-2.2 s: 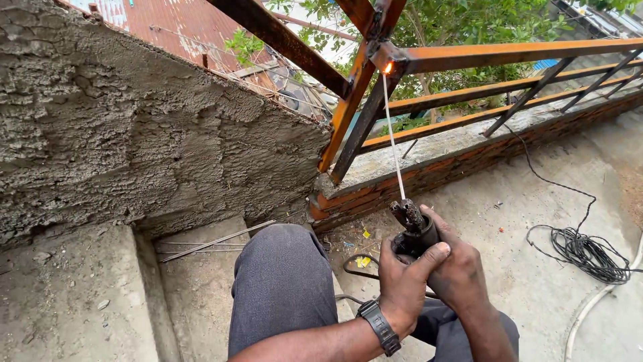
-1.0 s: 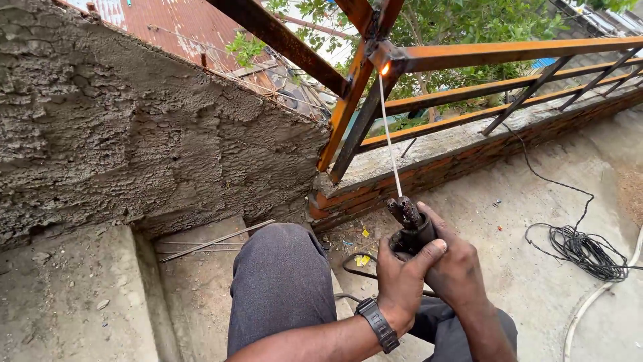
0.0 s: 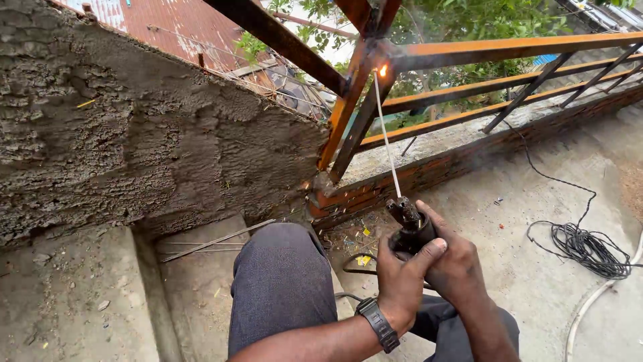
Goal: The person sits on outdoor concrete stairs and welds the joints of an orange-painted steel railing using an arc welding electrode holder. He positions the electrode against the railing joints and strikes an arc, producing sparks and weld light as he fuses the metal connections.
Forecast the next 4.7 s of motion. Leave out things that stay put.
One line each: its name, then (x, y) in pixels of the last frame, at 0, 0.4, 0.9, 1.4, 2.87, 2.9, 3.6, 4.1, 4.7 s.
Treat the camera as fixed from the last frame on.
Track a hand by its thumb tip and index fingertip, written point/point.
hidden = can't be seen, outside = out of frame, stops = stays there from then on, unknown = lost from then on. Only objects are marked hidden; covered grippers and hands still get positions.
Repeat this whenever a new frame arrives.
black electrode holder with welding rod: (412, 224) (413, 223) (420, 227) (478, 245) (448, 253) (446, 258) (404, 274) (428, 260) (372, 243)
left hand: (440, 244)/(416, 232) (439, 242)/(415, 232) (444, 245)/(417, 233) (469, 267)/(441, 247) (520, 304)/(507, 264) (520, 313)/(517, 281) (526, 304)/(507, 277) (554, 326)/(536, 307) (526, 342)/(522, 331)
right hand: (417, 246)/(424, 202) (419, 242)/(423, 201) (414, 246)/(427, 201) (433, 257)/(468, 235) (468, 257)/(441, 245) (468, 259)/(441, 249) (440, 265)/(422, 267) (403, 261)/(415, 255) (353, 267)/(377, 238)

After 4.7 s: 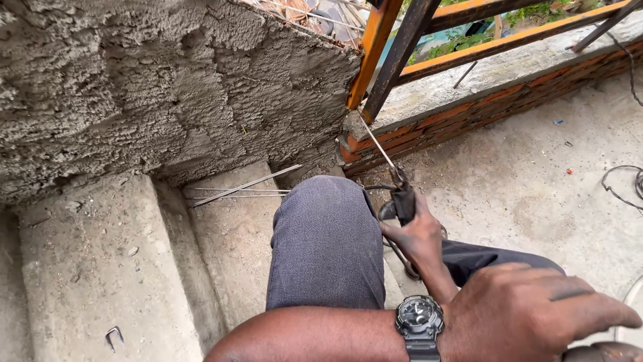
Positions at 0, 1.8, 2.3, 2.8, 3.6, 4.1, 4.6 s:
black electrode holder with welding rod: (404, 199) (389, 187) (388, 189) (389, 190) (391, 185) (394, 187) (396, 184)
right hand: (379, 224)/(410, 192) (368, 214)/(400, 169) (367, 217)/(400, 172) (370, 219)/(400, 174) (371, 215)/(404, 168) (373, 216)/(403, 169) (372, 213)/(409, 168)

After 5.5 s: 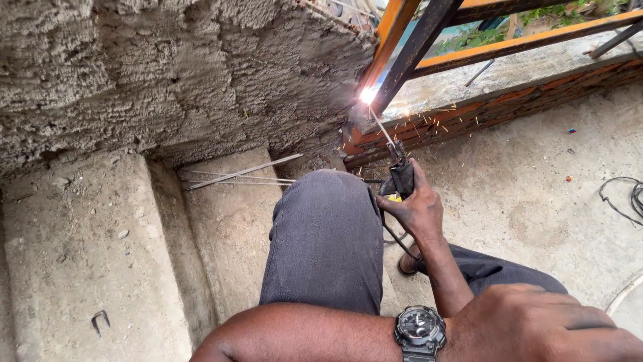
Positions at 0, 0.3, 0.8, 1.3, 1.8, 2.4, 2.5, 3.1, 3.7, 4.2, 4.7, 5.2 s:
black electrode holder with welding rod: (402, 175) (409, 199) (511, 221) (478, 204) (448, 192) (444, 184) (444, 184) (436, 189) (443, 179) stops
left hand: (578, 361)/(595, 354) (609, 341)/(598, 312) (566, 260)/(516, 191) (524, 230)/(462, 197) (488, 202)/(454, 194) (484, 195)/(449, 188) (484, 194)/(448, 188) (476, 192)/(443, 187) (482, 188)/(444, 183) (479, 188)/(442, 180) (480, 190)/(445, 183) (477, 187)/(440, 179)
right hand: (374, 202)/(413, 161) (382, 225)/(421, 181) (504, 233)/(505, 212) (477, 209)/(502, 181) (457, 203)/(472, 171) (447, 194)/(468, 165) (447, 194)/(467, 164) (448, 198)/(459, 165) (448, 190)/(467, 160) stops

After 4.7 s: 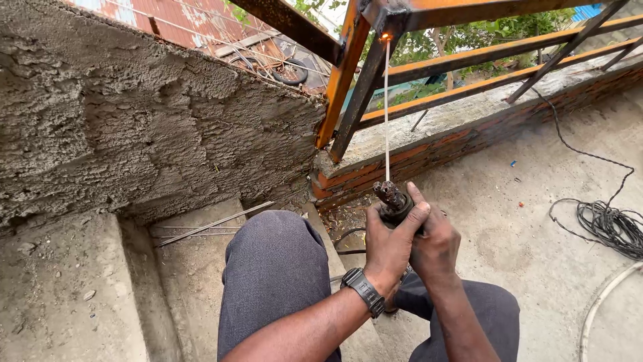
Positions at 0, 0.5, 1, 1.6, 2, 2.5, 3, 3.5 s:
black electrode holder with welding rod: (394, 203) (393, 201) (395, 203) (394, 199) (394, 210) (448, 203) (439, 199) (439, 199)
left hand: (423, 208)/(399, 206) (422, 206)/(395, 202) (422, 208)/(396, 206) (421, 204)/(396, 203) (425, 212)/(400, 211) (445, 233)/(414, 205) (438, 230)/(411, 206) (438, 230)/(411, 207)
right hand: (402, 214)/(412, 184) (403, 211)/(411, 181) (403, 215)/(410, 185) (400, 210)/(411, 180) (404, 220)/(412, 190) (419, 222)/(452, 188) (405, 225)/(437, 191) (407, 224)/(439, 186)

